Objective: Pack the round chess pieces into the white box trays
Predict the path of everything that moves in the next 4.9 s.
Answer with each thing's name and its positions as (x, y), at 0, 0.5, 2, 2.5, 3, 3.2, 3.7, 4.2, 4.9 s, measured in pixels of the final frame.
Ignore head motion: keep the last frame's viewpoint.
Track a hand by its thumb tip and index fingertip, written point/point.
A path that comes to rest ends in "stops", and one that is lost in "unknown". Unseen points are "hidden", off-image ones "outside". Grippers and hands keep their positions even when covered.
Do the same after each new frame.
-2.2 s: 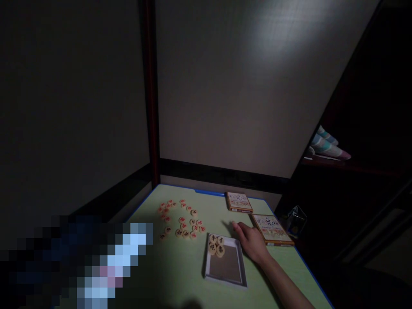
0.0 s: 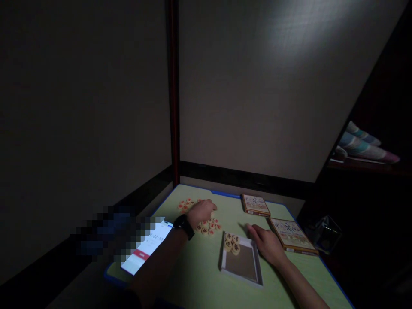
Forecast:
round wooden chess piece with black character: hidden hidden hidden hidden hidden (218, 209) (244, 226) stops
left hand: (207, 212)/(216, 211) (207, 207)/(210, 206) (209, 211)/(212, 212) (215, 211)/(216, 212) (215, 213)/(215, 214) (217, 212)/(218, 209) (244, 229)/(250, 224) (243, 225)/(248, 224) (243, 229)/(248, 225)
right hand: (249, 226)/(250, 237) (248, 226)/(248, 235) (249, 226)/(250, 237) (249, 226)/(249, 237) (249, 227)/(249, 236) (249, 225)/(250, 236) (248, 221)/(241, 217) (250, 222)/(247, 218) (247, 223)/(244, 223)

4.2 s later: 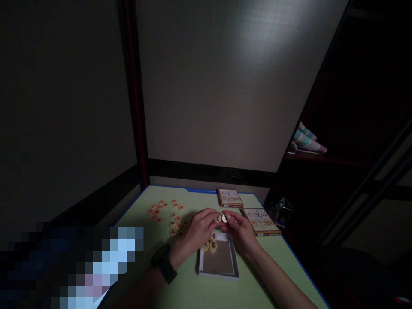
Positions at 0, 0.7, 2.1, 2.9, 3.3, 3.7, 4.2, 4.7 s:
round wooden chess piece with black character: (218, 219) (218, 221) (216, 217) (220, 221) (220, 220) (220, 220) (219, 220) (210, 208)
left hand: (219, 221)/(224, 219) (219, 225)/(224, 219) (215, 218)/(221, 213) (214, 223)/(223, 216) (216, 223)/(223, 216) (216, 222)/(224, 218) (217, 224)/(226, 217) (210, 213)/(213, 206)
right hand: (226, 217)/(223, 213) (223, 218)/(220, 218) (226, 219)/(225, 213) (219, 227)/(219, 217) (220, 226)/(220, 216) (220, 225)/(220, 216) (220, 225)/(220, 216) (227, 216)/(226, 211)

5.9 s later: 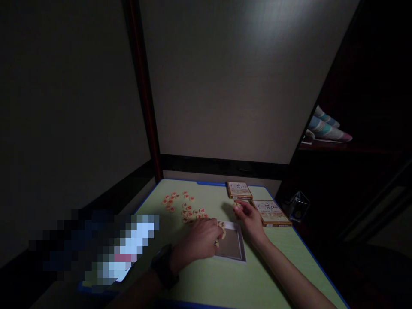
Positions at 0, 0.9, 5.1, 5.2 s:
round wooden chess piece with black character: (236, 207) (218, 237) hidden hidden
left hand: (214, 246)/(221, 242) (203, 248)/(203, 245) unknown
right hand: (234, 206)/(234, 202) (214, 245)/(216, 235) (183, 198)/(176, 199) (181, 198)/(175, 199)

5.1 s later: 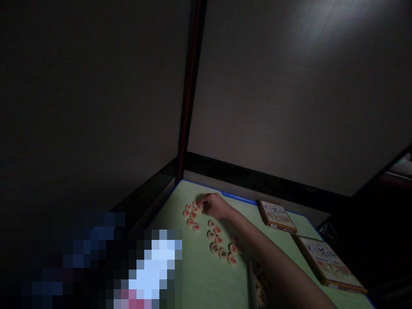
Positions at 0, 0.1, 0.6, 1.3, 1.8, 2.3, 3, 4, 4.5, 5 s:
round wooden chess piece: hidden hidden hidden (300, 251) (290, 259) (280, 252) (284, 259) (284, 264) (259, 231) hidden
round wooden chess piece: (200, 205) (200, 206) (238, 208) (305, 253) (298, 262) (303, 265) (297, 268) (293, 273) (292, 250) hidden
right hand: (206, 211)/(197, 210) (205, 211)/(197, 210) (242, 209)/(233, 207) (305, 260)/(306, 246) (298, 271)/(301, 258) (303, 274)/(306, 260) (296, 273)/(298, 262) (288, 275)/(293, 262) (294, 258)/(292, 241) outside

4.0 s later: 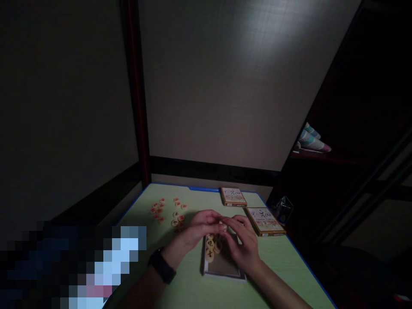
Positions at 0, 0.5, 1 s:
round wooden chess piece: (221, 224) (208, 208) hidden
round wooden chess piece: (225, 227) (231, 214) hidden
left hand: (227, 230)/(225, 221) (212, 207)/(210, 207) (206, 220)/(206, 223)
right hand: (225, 231)/(222, 219) (233, 220)/(231, 208) (228, 262)/(223, 263)

